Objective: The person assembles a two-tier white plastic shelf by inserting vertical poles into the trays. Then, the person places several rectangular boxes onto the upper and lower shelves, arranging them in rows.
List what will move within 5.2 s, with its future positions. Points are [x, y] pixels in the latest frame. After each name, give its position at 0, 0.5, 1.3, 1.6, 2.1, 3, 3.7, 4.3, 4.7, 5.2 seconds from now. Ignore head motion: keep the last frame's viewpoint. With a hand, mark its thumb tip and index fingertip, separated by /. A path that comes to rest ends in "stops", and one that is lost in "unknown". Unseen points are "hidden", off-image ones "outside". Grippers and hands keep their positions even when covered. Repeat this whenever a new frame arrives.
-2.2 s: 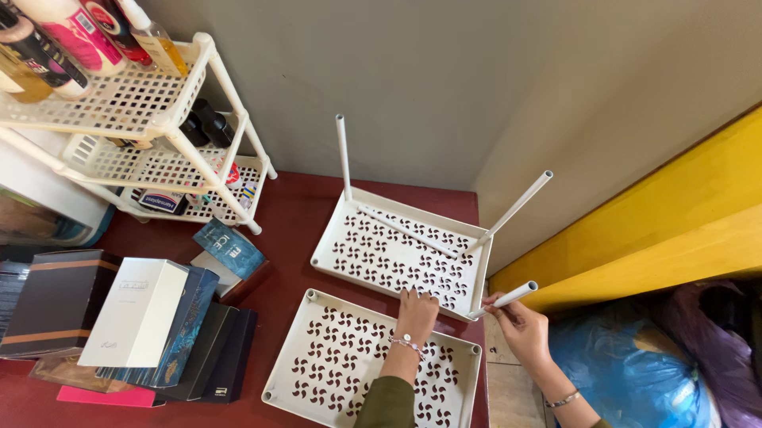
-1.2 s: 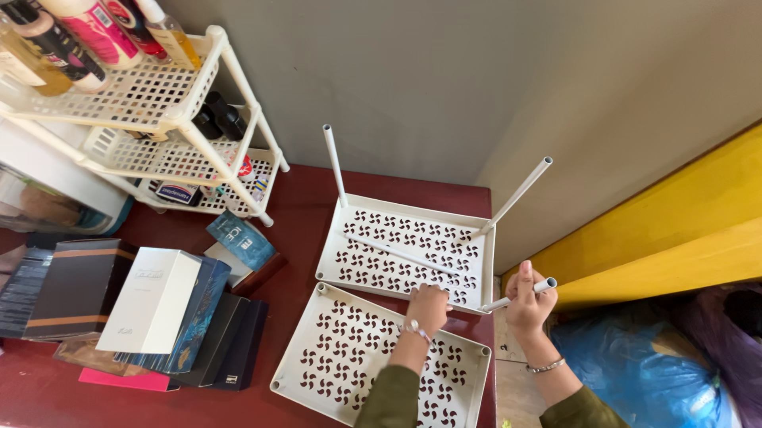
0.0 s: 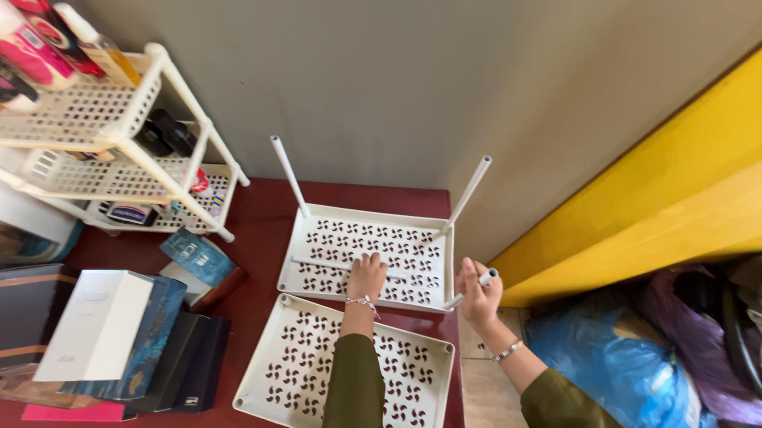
white pole: [472, 290] [461, 285] [439, 309] stops
white pole: [345, 266] [374, 301] [141, 410] [54, 369] outside [20, 294] outside outside outside outside
left hand: [377, 271]/[378, 268] [392, 292]/[416, 276] [326, 315]/[326, 307] [290, 312]/[295, 299] [266, 287]/[266, 271] [269, 296]/[276, 276] [270, 289]/[272, 275] [272, 291]/[273, 282] [265, 286]/[275, 280] [263, 286]/[273, 279]
right hand: [468, 260]/[465, 285] [454, 262]/[451, 282] [279, 319]/[279, 276] [250, 284]/[268, 275] [257, 265]/[263, 255] [253, 276]/[260, 269] [250, 272]/[258, 265] [240, 278]/[261, 275] [242, 274]/[240, 267] [238, 272]/[234, 263]

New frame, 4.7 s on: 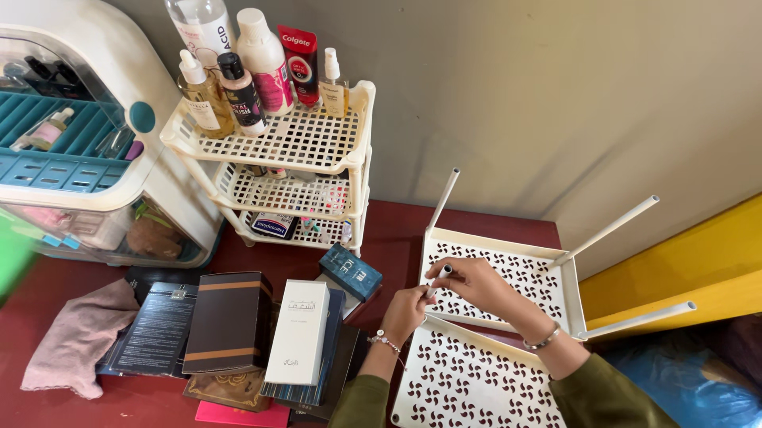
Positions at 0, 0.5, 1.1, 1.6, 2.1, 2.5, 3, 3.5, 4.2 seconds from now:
white perforated plastic tray: [502, 282] [502, 282] [502, 282] [509, 297] [507, 293] [502, 293] [499, 284] [497, 280] [491, 274]
left hand: [426, 296]/[433, 291] [423, 296]/[432, 290] [429, 296]/[433, 291] [423, 296]/[432, 290] [426, 300]/[427, 288] [450, 270]/[439, 293] [450, 277]/[429, 297] [439, 271]/[433, 294] [452, 285]/[430, 306]
right hand: [441, 283]/[434, 277] [438, 281]/[431, 272] [445, 279]/[432, 274] [439, 279]/[434, 270] [485, 326]/[481, 321] [486, 324]/[474, 316] [489, 324]/[473, 311] [490, 323]/[482, 314] [492, 320]/[485, 316]

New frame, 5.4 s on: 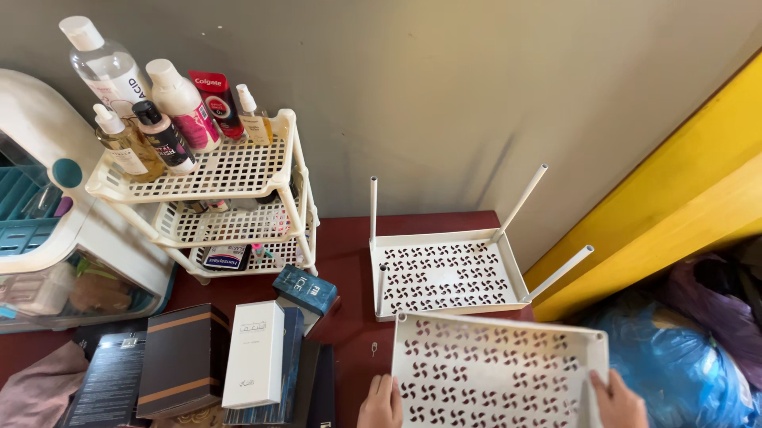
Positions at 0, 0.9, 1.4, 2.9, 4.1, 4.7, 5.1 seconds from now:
white perforated plastic tray: [495, 374] [534, 253] [495, 213] [483, 217] [463, 211] [500, 219] [447, 227]
left hand: [395, 382]/[392, 383] [404, 262]/[399, 269] [378, 213]/[371, 216] [373, 222]/[366, 222] [602, 262]/[573, 260] [584, 280]/[545, 295] [590, 188]/[568, 174]
right hand: [590, 367]/[601, 374] [640, 228]/[644, 233] [583, 192]/[582, 191] [565, 196]/[568, 197] [544, 265]/[535, 272] [529, 271]/[525, 261] [519, 220]/[514, 210]

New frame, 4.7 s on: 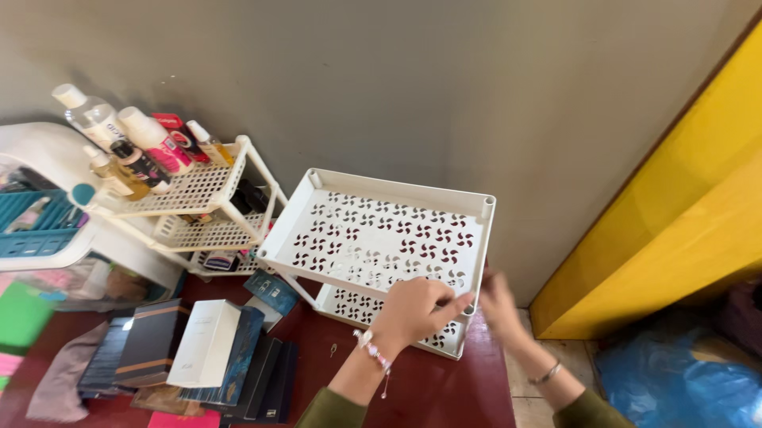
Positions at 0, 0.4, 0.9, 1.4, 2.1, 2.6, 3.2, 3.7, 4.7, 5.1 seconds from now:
white perforated plastic tray: [383, 240] [375, 245] [377, 252] [391, 245] [386, 235] [381, 239] [389, 251] [366, 257] [400, 262] [394, 284]
left hand: [468, 302]/[439, 315] [505, 203]/[489, 189] [502, 212]/[491, 211] [505, 217]/[485, 186] [378, 241]/[367, 220] [275, 232]/[246, 228] [310, 308]/[313, 296] [317, 320]/[322, 306] [328, 279]/[332, 248] [334, 270]/[341, 266]
right hand: [474, 288]/[478, 277] [478, 234]/[477, 223] [471, 233]/[468, 237] [502, 262]/[501, 231] [411, 268]/[420, 233] [416, 276]/[423, 239] [391, 261]/[406, 214] [260, 279]/[261, 250] [310, 215]/[333, 210] [276, 226]/[310, 254]

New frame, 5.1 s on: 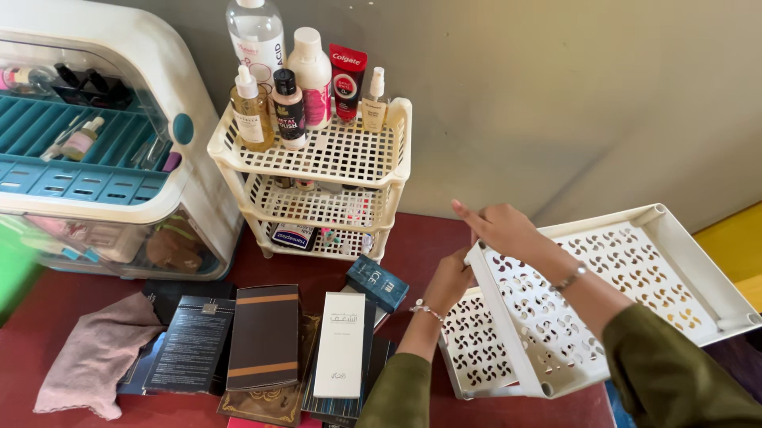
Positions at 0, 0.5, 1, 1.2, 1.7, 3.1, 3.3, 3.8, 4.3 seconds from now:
white perforated plastic tray: [494, 336] [494, 336] [494, 336] [494, 336] [494, 336] [649, 375] [674, 376] stops
white perforated plastic tray: [613, 297] [604, 295] [600, 294] [601, 293] [600, 296] [601, 276] [594, 281] [614, 291] [621, 296]
left hand: [477, 263]/[478, 259] [479, 264]/[480, 258] [474, 262]/[480, 258] [474, 263]/[480, 260] [468, 262]/[475, 258] [517, 245]/[489, 201] [521, 232]/[497, 196] outside outside/[761, 298]
right hand: [457, 207]/[480, 245] [434, 215]/[446, 218] [457, 260]/[454, 224] [481, 350]/[477, 284] [488, 348]/[489, 279] [732, 255]/[691, 246] [745, 279]/[690, 263] [668, 317]/[681, 268] [674, 326]/[705, 276]

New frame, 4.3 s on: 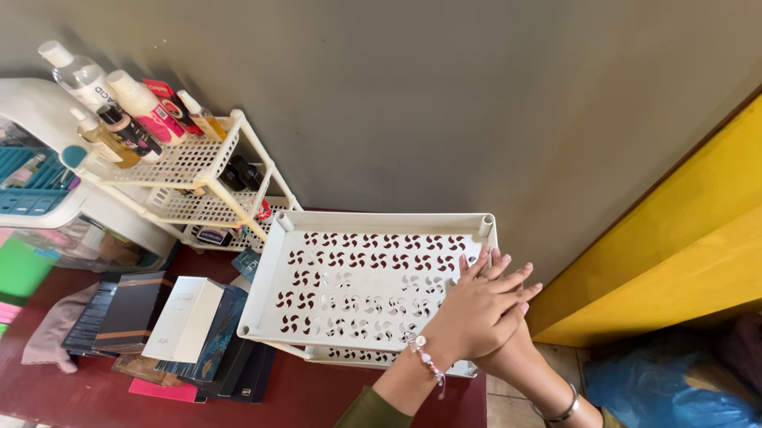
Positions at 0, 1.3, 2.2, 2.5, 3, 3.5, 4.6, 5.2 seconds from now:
white perforated plastic tray: [369, 355] [369, 355] [362, 346] [339, 326] [314, 306] [281, 307] [340, 310] [363, 346]
white perforated plastic tray: [375, 285] [376, 285] [393, 261] [381, 245] [368, 231] [353, 232] [409, 235] [421, 268]
white pole: [492, 334] [492, 334] [492, 334] [492, 334] [492, 334] [492, 334] [499, 322] [523, 354]
white pole: [286, 348] [286, 348] hidden hidden hidden hidden [309, 287] [307, 327]
left hand: [525, 306]/[541, 287] [523, 305]/[495, 278] [279, 299]/[267, 287] [277, 277]/[266, 264] [271, 263]/[260, 249] [263, 263]/[273, 249] [303, 295]/[304, 286] [301, 329]/[307, 334]
right hand: [454, 317]/[465, 264] [459, 183]/[465, 211] [514, 299]/[517, 271] [503, 274]/[503, 254] [504, 260]/[509, 255] [457, 265]/[459, 254] [451, 310]/[455, 318] [480, 332]/[478, 357]

